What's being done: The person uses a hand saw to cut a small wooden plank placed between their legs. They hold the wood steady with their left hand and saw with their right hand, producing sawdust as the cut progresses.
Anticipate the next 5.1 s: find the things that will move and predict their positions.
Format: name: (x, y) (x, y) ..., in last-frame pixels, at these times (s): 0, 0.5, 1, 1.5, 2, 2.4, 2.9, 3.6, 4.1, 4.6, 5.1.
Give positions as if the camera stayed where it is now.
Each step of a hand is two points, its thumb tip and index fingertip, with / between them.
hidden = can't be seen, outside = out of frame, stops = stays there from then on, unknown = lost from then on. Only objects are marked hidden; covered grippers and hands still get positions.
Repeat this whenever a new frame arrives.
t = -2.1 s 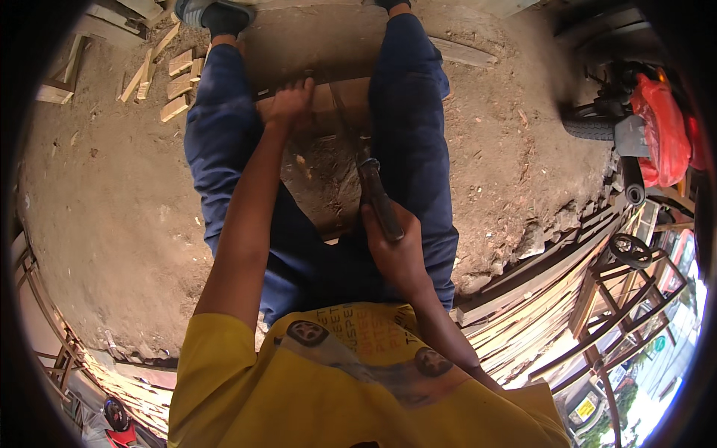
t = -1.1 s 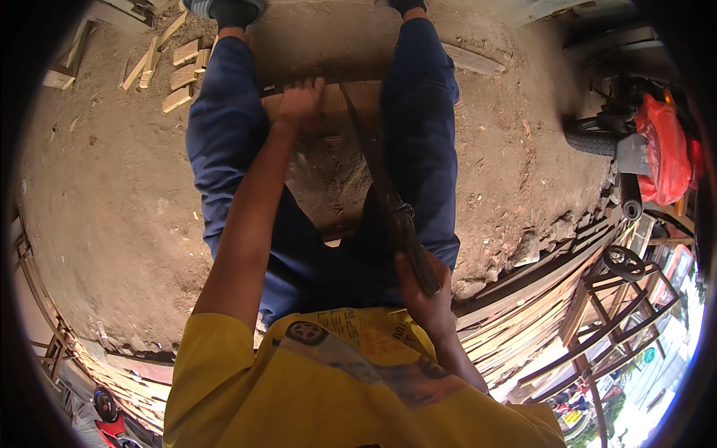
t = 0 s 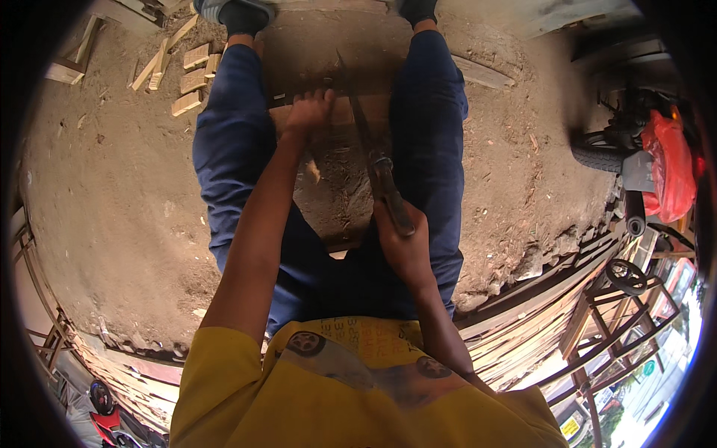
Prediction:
hand saw with dark handle: (374, 151) (384, 182) (372, 133) (375, 139) (395, 218) (398, 223) (387, 186) (395, 201) (384, 180) (402, 224) (400, 214)
right hand: (378, 200)/(379, 210) (389, 239)/(389, 249) (377, 187)/(377, 194) (381, 190)/(380, 200) (402, 277)/(402, 279) (407, 285)/(405, 284) (394, 258)/(391, 256) (408, 264)/(407, 264) (385, 239)/(384, 242) (411, 284)/(409, 286) (410, 283)/(409, 283)

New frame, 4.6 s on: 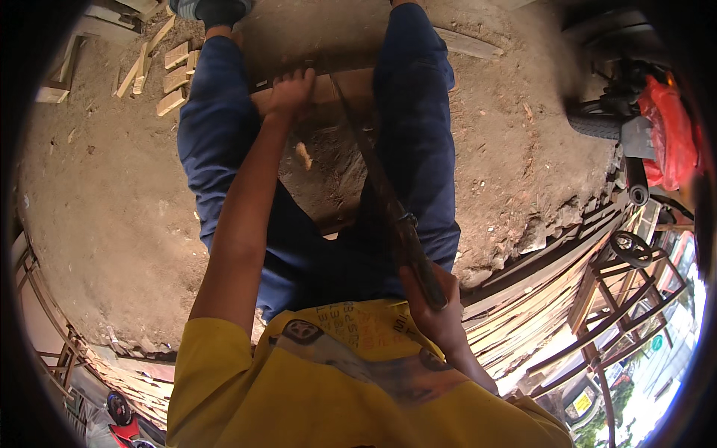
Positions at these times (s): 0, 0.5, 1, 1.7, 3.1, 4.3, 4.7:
hand saw with dark handle: (388, 196) (385, 186) (367, 141) (369, 156) (381, 191) (371, 171) (367, 159)
left hand: (308, 103)/(307, 74) (308, 108)/(306, 74) (312, 103)/(311, 71) (311, 105)/(310, 76) (302, 99)/(304, 75) (308, 97)/(313, 76) (313, 89)/(312, 79)
right hand: (403, 259)/(402, 261) (402, 258)/(402, 258) (374, 201)/(375, 201) (380, 229)/(377, 226) (393, 258)/(391, 258) (380, 233)/(380, 237) (377, 222)/(375, 221)

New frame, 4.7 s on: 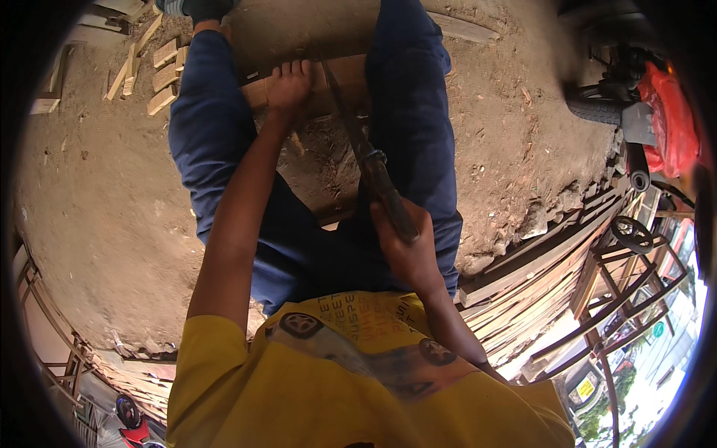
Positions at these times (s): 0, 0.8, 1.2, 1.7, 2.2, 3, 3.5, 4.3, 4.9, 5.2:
hand saw with dark handle: (364, 147) (354, 125) (357, 120) (360, 125) (363, 169) (363, 142) (351, 114) (361, 141) (352, 113) (347, 97)
left hand: (305, 76)/(304, 67) (299, 75)/(301, 65) (286, 81)/(292, 66) (284, 84)/(289, 67) (282, 87)/(291, 67) (295, 90)/(292, 65) (292, 96)/(291, 68) stops
right hand: (376, 211)/(374, 210) (363, 196)/(365, 199) (370, 193)/(372, 196) (372, 178)/(370, 183) (370, 220)/(371, 229) (369, 194)/(371, 206) (359, 169)/(359, 177) (370, 194)/(373, 203) (363, 175)/(366, 184) (355, 148)/(358, 157)

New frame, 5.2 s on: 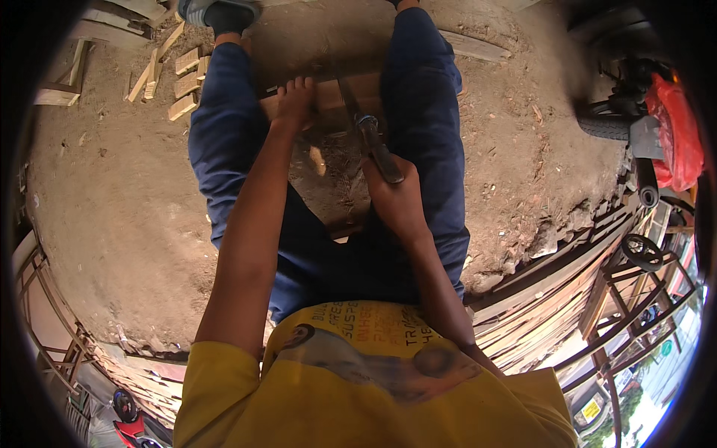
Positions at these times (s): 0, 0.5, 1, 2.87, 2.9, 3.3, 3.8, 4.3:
hand saw with dark handle: (361, 115) (372, 161) (377, 175) (377, 196) (383, 206) (385, 196) (373, 165) (360, 124)
right hand: (367, 164)/(370, 173) (379, 219)/(379, 225) (382, 221)/(382, 230) (382, 236)/(381, 239) (390, 255)/(388, 257) (396, 253)/(396, 263) (384, 227)/(385, 235) (369, 186)/(369, 192)

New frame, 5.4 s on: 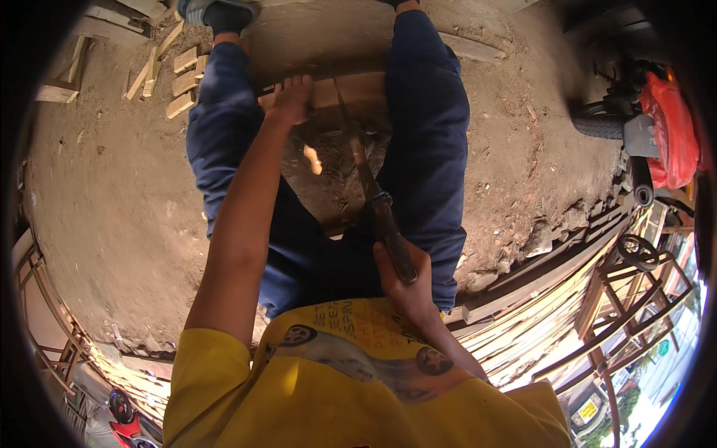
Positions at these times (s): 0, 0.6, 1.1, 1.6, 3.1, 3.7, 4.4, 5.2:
hand saw with dark handle: (370, 181) (350, 110) (358, 145) (366, 155) (370, 164) (354, 132) (355, 142) (359, 132)
left hand: (311, 113)/(304, 80) (303, 108)/(303, 82) (313, 102)/(312, 85) (315, 104)/(317, 79) (318, 106)/(320, 78) (311, 104)/(312, 74) (314, 104)/(315, 79) (316, 106)/(317, 78)
right hand: (377, 239)/(379, 248) (360, 162)/(361, 175) (366, 196)/(368, 208) (376, 209)/(377, 222) (378, 221)/(379, 228) (360, 187)/(364, 196) (363, 202)/(363, 208) (368, 194)/(368, 200)

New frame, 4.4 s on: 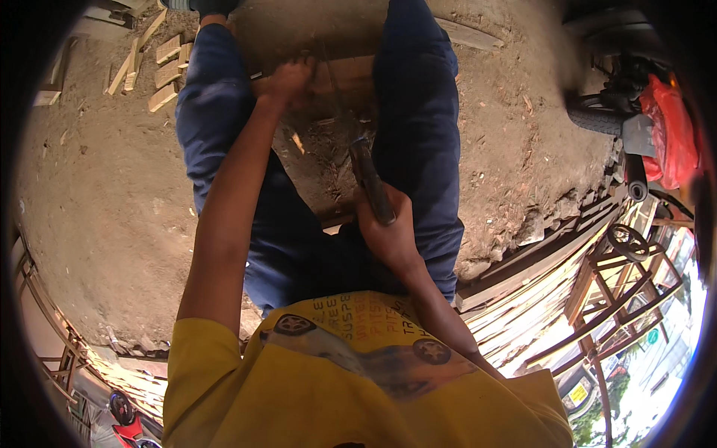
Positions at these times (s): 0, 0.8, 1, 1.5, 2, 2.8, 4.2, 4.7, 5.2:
hand saw with dark handle: (354, 136) (358, 124) (375, 181) (368, 152) (348, 115) (349, 115) (353, 112) (345, 93) (367, 164)
left hand: (305, 90)/(307, 63) (307, 92)/(309, 62) (307, 93)/(312, 60) (308, 91)/(310, 64) (302, 91)/(308, 58) (306, 96)/(303, 67) (312, 95)/(301, 65) (317, 103)/(302, 67) (317, 97)/(303, 63)
right hand: (362, 200)/(362, 205) (368, 191)/(367, 197) (385, 239)/(386, 247) (375, 212)/(375, 216) (355, 172)/(358, 182) (351, 174)/(351, 181) (360, 163)/(364, 178) (357, 152)/(356, 162) (379, 228)/(379, 237)

